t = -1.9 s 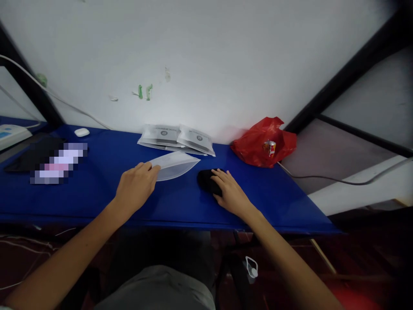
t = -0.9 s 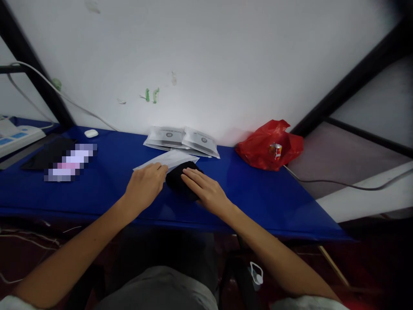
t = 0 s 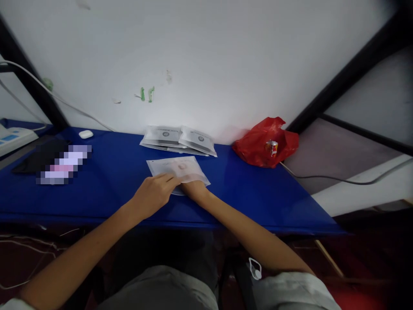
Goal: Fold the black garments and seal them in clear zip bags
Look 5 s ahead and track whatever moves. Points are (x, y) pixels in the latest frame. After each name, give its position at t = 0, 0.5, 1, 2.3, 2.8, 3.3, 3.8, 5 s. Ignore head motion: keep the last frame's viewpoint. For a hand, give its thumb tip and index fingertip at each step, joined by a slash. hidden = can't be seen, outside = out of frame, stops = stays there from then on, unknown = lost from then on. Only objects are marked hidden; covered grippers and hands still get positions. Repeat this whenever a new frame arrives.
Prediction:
frosted clear zip bag with logo: (178, 172) (178, 175) (176, 176) (165, 174) (168, 175) (165, 173) (169, 176) (172, 172)
black garment: (176, 183) (173, 185) (176, 179) hidden hidden hidden hidden (172, 175)
left hand: (174, 183)/(181, 182) (165, 182)/(173, 178) (160, 196)/(166, 189) (153, 179)/(156, 180) (163, 182)/(169, 185) (148, 174)/(152, 180) (158, 183)/(162, 185) (145, 184)/(145, 174)
right hand: (179, 176)/(167, 174) (178, 194)/(171, 180) (189, 206)/(185, 190) (179, 182)/(175, 181) (173, 185)/(167, 183) (183, 184)/(178, 184) (184, 185)/(182, 186) (199, 183)/(199, 177)

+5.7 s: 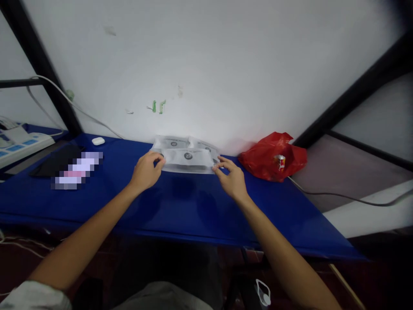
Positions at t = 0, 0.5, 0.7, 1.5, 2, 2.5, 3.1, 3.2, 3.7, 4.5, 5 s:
frosted clear zip bag with logo: (187, 159) (190, 143) (189, 145) (188, 144) (188, 144) (188, 144) (188, 144) (188, 144) (188, 144) (184, 166) (184, 177)
left hand: (163, 160)/(164, 163) (178, 142)/(176, 136) (186, 146)/(184, 138) (183, 155)/(181, 145) (177, 175)/(177, 170) (175, 175)/(176, 170) (173, 172)/(173, 168) (172, 172)/(173, 167) (172, 170)/(174, 167) (181, 182)/(183, 177) (171, 180)/(172, 183)
right hand: (213, 167)/(213, 169) (201, 147)/(203, 141) (192, 149)/(193, 141) (201, 164)/(202, 154) (195, 180)/(196, 172) (196, 180)/(196, 173) (197, 175)/(195, 171) (197, 170)/(195, 163) (190, 158)/(188, 153) (187, 181)/(183, 180) (206, 190)/(203, 188)

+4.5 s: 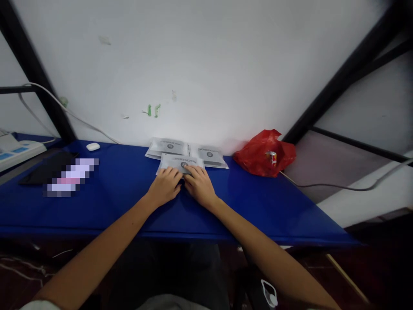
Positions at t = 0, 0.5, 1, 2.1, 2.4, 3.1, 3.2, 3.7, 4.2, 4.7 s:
frosted clear zip bag with logo: (181, 166) (183, 177) (174, 178) (184, 185) (183, 188) (182, 193) (183, 193) (170, 191) (147, 182) (121, 178)
black garment: hidden hidden hidden (185, 185) (185, 187) (191, 187) (193, 186) (201, 181) (206, 183) (195, 180)
left hand: (180, 182)/(181, 177) (170, 179)/(171, 182) (190, 191)/(189, 191) (178, 201)/(177, 197) (178, 184)/(179, 177) (167, 171)/(166, 171) (164, 172)/(166, 174) (143, 175)/(148, 177) (171, 184)/(165, 178) (141, 181)/(142, 178)
right hand: (185, 180)/(182, 180) (205, 187)/(202, 186) (195, 190)/(190, 192) (210, 175)/(209, 173) (204, 186)/(202, 186) (190, 187)/(186, 184) (190, 187)/(185, 185) (210, 183)/(207, 182) (215, 183)/(211, 177) (202, 180)/(201, 178)

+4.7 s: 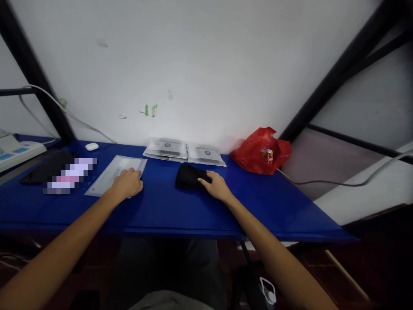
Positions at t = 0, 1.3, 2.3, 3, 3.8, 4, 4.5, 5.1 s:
black garment: (192, 178) (190, 179) (186, 193) (187, 188) (188, 185) (188, 184) (186, 184) (187, 181)
left hand: (139, 180)/(140, 177) (186, 181)/(190, 172) (169, 174)/(163, 170) (152, 171)/(152, 165) (166, 175)/(163, 174) (164, 175)/(162, 175) (164, 180)/(158, 180) (166, 187)/(165, 177)
right hand: (199, 178)/(198, 176) (211, 181)/(211, 174) (213, 176)/(210, 173) (223, 186)/(217, 182) (210, 185)/(212, 184) (210, 184)/(210, 182) (219, 187)/(222, 191) (204, 185)/(203, 180)

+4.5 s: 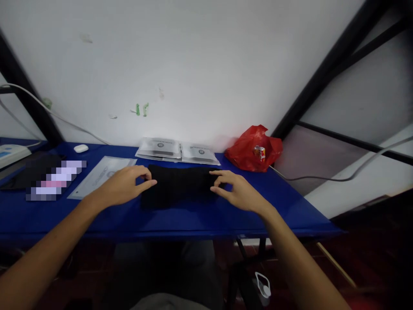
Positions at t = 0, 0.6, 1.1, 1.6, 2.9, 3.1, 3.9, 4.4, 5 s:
black garment: (179, 185) (181, 181) (179, 197) (177, 189) stops
left hand: (155, 181)/(150, 182) (159, 188)/(158, 179) (157, 193)/(157, 195) (163, 176)/(158, 167) (152, 218)/(153, 200) (138, 213)/(152, 204) (143, 190)/(144, 185) (147, 191)/(152, 182) (138, 203)/(144, 205)
right hand: (212, 187)/(215, 191) (197, 184)/(197, 180) (207, 193)/(210, 197) (198, 179)/(200, 171) (198, 218)/(197, 205) (208, 214)/(198, 208) (200, 189)/(202, 194) (197, 191)/(192, 184) (202, 205)/(195, 202)

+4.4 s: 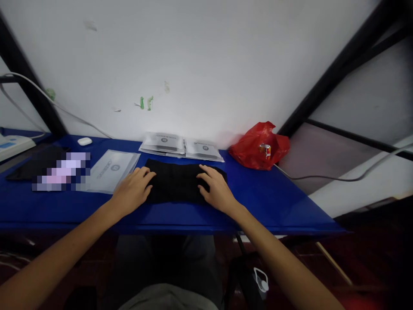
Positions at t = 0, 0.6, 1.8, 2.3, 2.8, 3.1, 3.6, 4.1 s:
black garment: (179, 182) (180, 185) (180, 182) (180, 187) (165, 184) (169, 183) (173, 185) (174, 183)
left hand: (151, 185)/(155, 177) (142, 197)/(148, 199) (154, 182)/(155, 180) (153, 193)/(147, 190) (138, 167)/(133, 167) (154, 158)/(149, 156) (167, 183)/(170, 179) (164, 179)/(153, 187)
right hand: (201, 187)/(195, 179) (206, 201)/(198, 197) (207, 178)/(204, 170) (209, 177)/(209, 171) (196, 188)/(191, 183) (197, 189)/(191, 184) (182, 189)/(176, 177) (180, 190)/(173, 185)

